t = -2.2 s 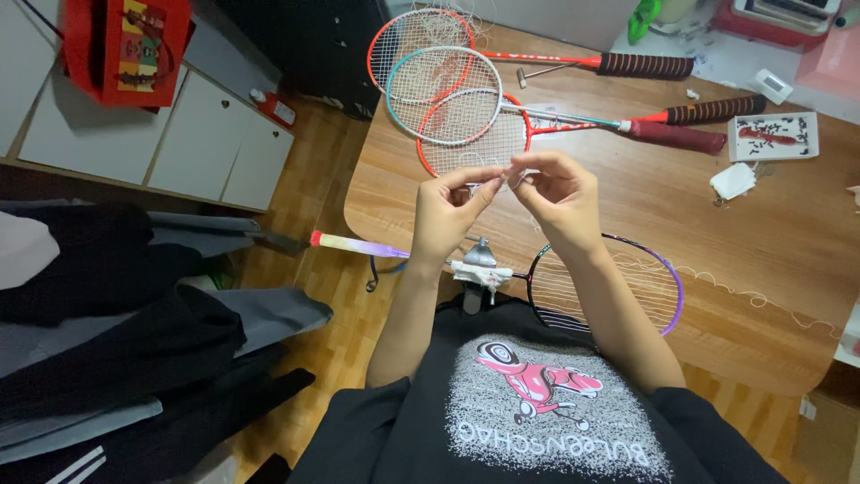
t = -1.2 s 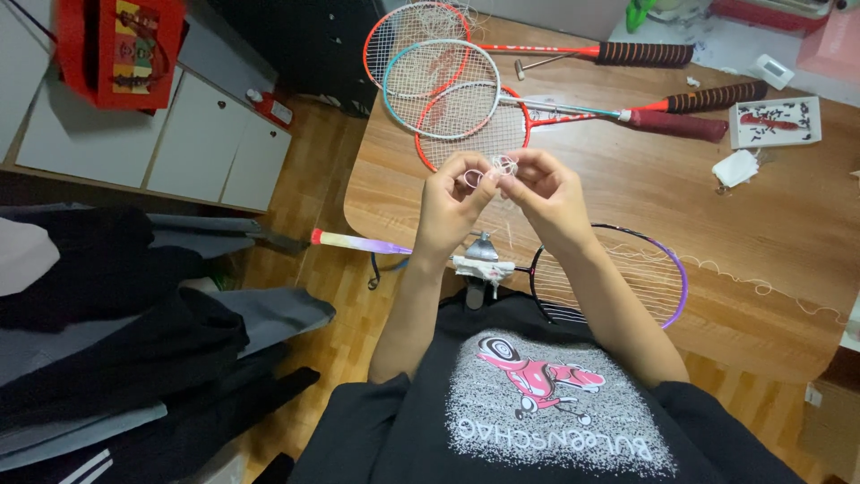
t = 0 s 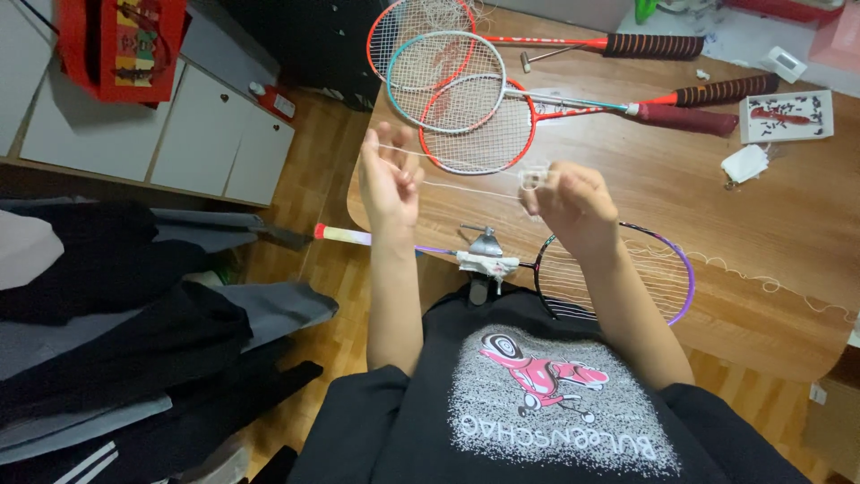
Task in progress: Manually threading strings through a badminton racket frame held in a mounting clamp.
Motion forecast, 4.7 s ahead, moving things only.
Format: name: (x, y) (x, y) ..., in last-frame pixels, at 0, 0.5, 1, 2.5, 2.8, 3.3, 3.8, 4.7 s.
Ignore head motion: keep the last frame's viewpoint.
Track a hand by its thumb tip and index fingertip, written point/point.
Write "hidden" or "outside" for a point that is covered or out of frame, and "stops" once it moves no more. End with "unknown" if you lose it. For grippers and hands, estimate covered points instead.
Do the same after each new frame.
long white racket string: (500, 183) (484, 178) (397, 167) (539, 177) (577, 199) (584, 212) (612, 195) (374, 154)
left hand: (361, 129)/(385, 134) (334, 162)/(277, 126) (192, 209)/(190, 227) (425, 102)/(446, 69) (392, 124)/(427, 116) (306, 204)/(307, 189) (426, 202)/(425, 199) (268, 181)/(293, 167)
right hand: (559, 174)/(547, 194) (617, 136)/(578, 101) (561, 149)/(539, 149) (629, 213)/(627, 229) (709, 167)/(708, 195) (824, 159)/(790, 185) (766, 131)/(753, 172) (554, 102)/(550, 107)

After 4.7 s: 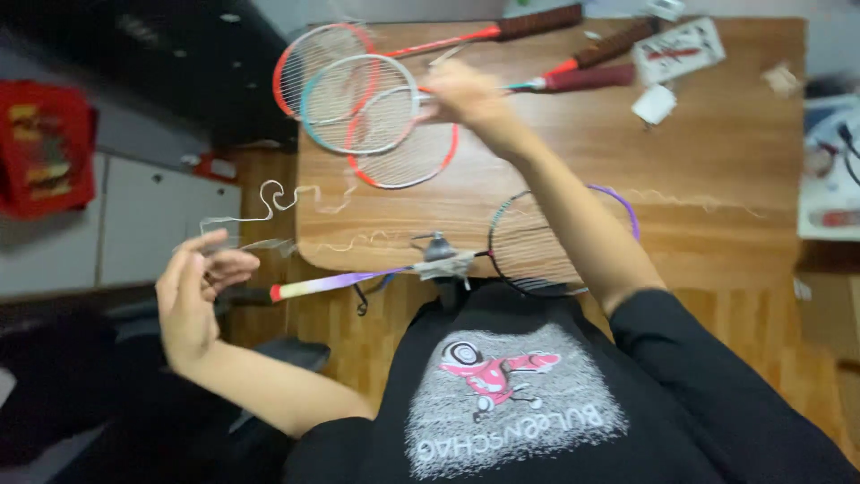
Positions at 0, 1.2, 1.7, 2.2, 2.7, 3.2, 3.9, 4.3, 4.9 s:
long white racket string: (296, 202) (679, 241) (751, 280) (811, 282) (844, 251) (855, 259) (837, 258) (828, 274) (859, 264)
left hand: (202, 256)/(226, 235) (648, 246)/(652, 243) (629, 227)/(625, 228) (608, 171)/(599, 172) (735, 188)/(746, 191) (598, 92)/(603, 85) (729, 196)/(752, 191) (605, 114)/(623, 116) (762, 223)/(805, 233)
right hand: (448, 106)/(448, 111) (697, 244)/(713, 221) outside outside outside outside outside outside outside

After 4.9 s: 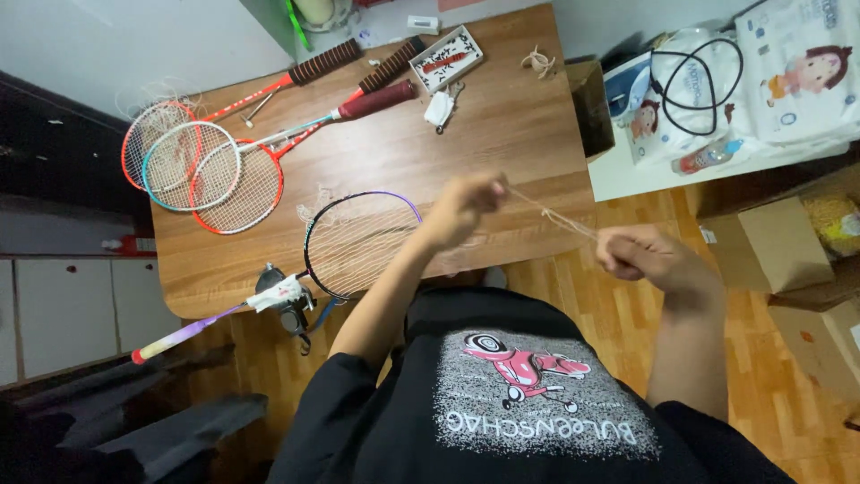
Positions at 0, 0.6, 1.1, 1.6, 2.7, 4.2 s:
long white racket string: (551, 215) (572, 192) (619, 213) (610, 205) (467, 253) (523, 255)
left hand: (481, 204)/(500, 203) (342, 122)/(361, 134) (467, 179)/(479, 166) (576, 203)/(575, 222) (547, 316)/(553, 330) (426, 263)/(427, 256)
right hand: (611, 242)/(615, 272) (840, 302)/(850, 314) (811, 266)/(813, 272) (643, 213)/(638, 239) (423, 173)/(411, 161) unknown

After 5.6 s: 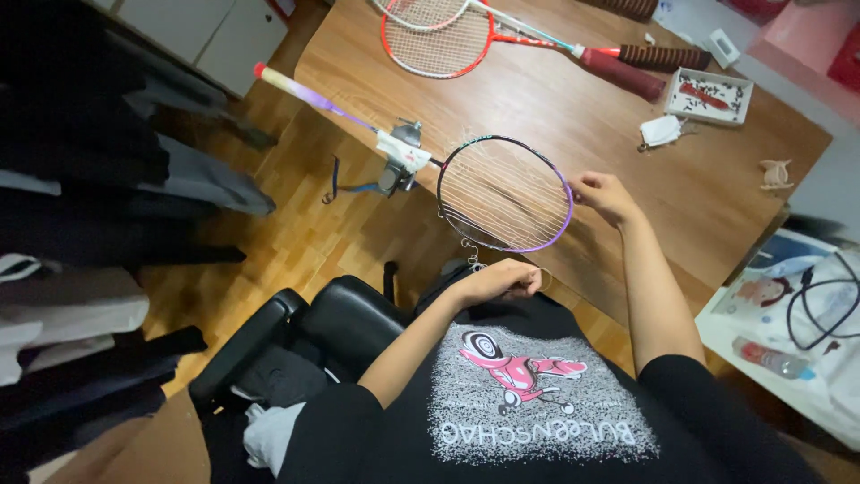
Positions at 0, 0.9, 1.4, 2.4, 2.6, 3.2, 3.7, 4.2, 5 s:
long white racket string: (537, 255) (652, 256) (628, 287) (604, 238) (585, 267) (574, 240) (576, 239) (582, 239) (537, 219)
left hand: (533, 278)/(528, 295) (545, 212)/(567, 225) (572, 211)/(588, 224) (531, 236)/(550, 246) (554, 245)/(573, 254) (584, 282)/(572, 291) (581, 271)/(590, 265) (584, 278)/(588, 258) (467, 134)/(466, 119)
right hand: (567, 180)/(568, 184) outside unknown

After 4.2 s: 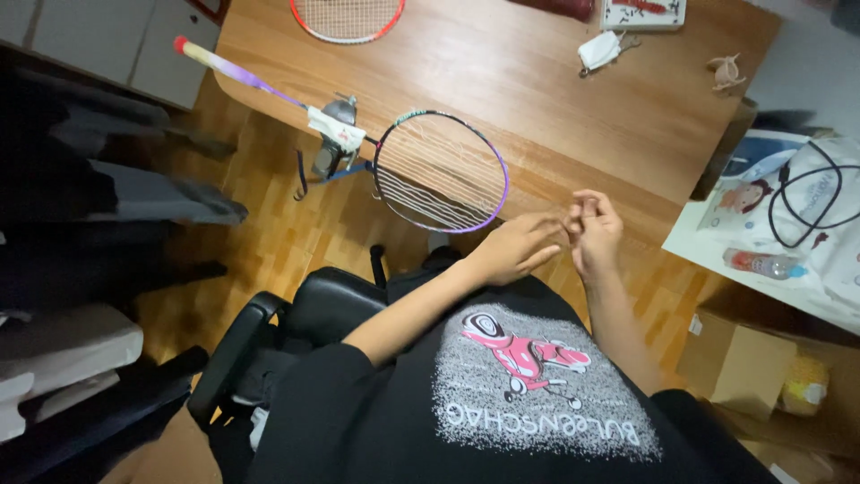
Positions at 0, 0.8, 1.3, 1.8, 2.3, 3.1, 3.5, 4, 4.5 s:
long white racket string: (551, 208) (506, 194) (481, 185) (477, 182) (480, 183) (478, 180) (484, 184) stops
left hand: (552, 249)/(555, 228) (425, 114)/(423, 99) (398, 122)/(401, 126) (395, 132)/(396, 133) (394, 119)/(393, 118) (366, 92)/(366, 94) (333, 87)/(336, 90) (407, 133)/(411, 130) (397, 128)/(399, 126)
right hand: (586, 196)/(574, 192) (549, 188)/(542, 190) (542, 202)/(535, 203) (539, 204)/(532, 205) (539, 204)/(532, 206) (540, 204)/(538, 203) (553, 204)/(551, 205) stops

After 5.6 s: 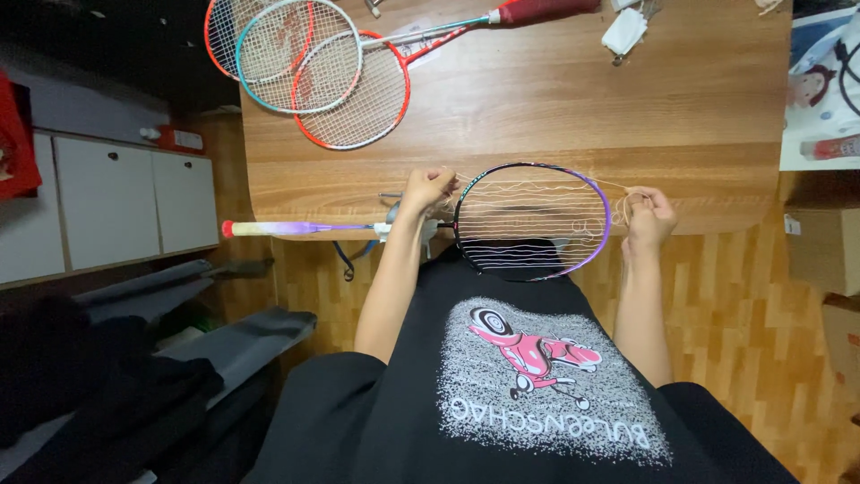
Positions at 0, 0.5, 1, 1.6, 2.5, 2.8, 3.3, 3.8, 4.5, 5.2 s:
long white racket string: (578, 191) (607, 192) (741, 224) (766, 210) (579, 184) (563, 171) (628, 176) (645, 210) (506, 216) (517, 193)
left hand: (453, 175)/(454, 180) (465, 186)/(452, 169) (603, 200)/(615, 206) (570, 190)/(581, 193) (572, 176)/(587, 178) (575, 174)/(590, 177) (562, 178)/(577, 174) (465, 233)/(476, 225) (479, 215)/(493, 207) (518, 197)/(536, 202)
right hand: (627, 196)/(632, 186) (654, 199)/(658, 187) outside outside (553, 153)/(559, 143) (553, 161)/(553, 149) (692, 125)/(696, 125) (849, 130)/(844, 130) (491, 211)/(491, 205) (513, 180)/(515, 173)

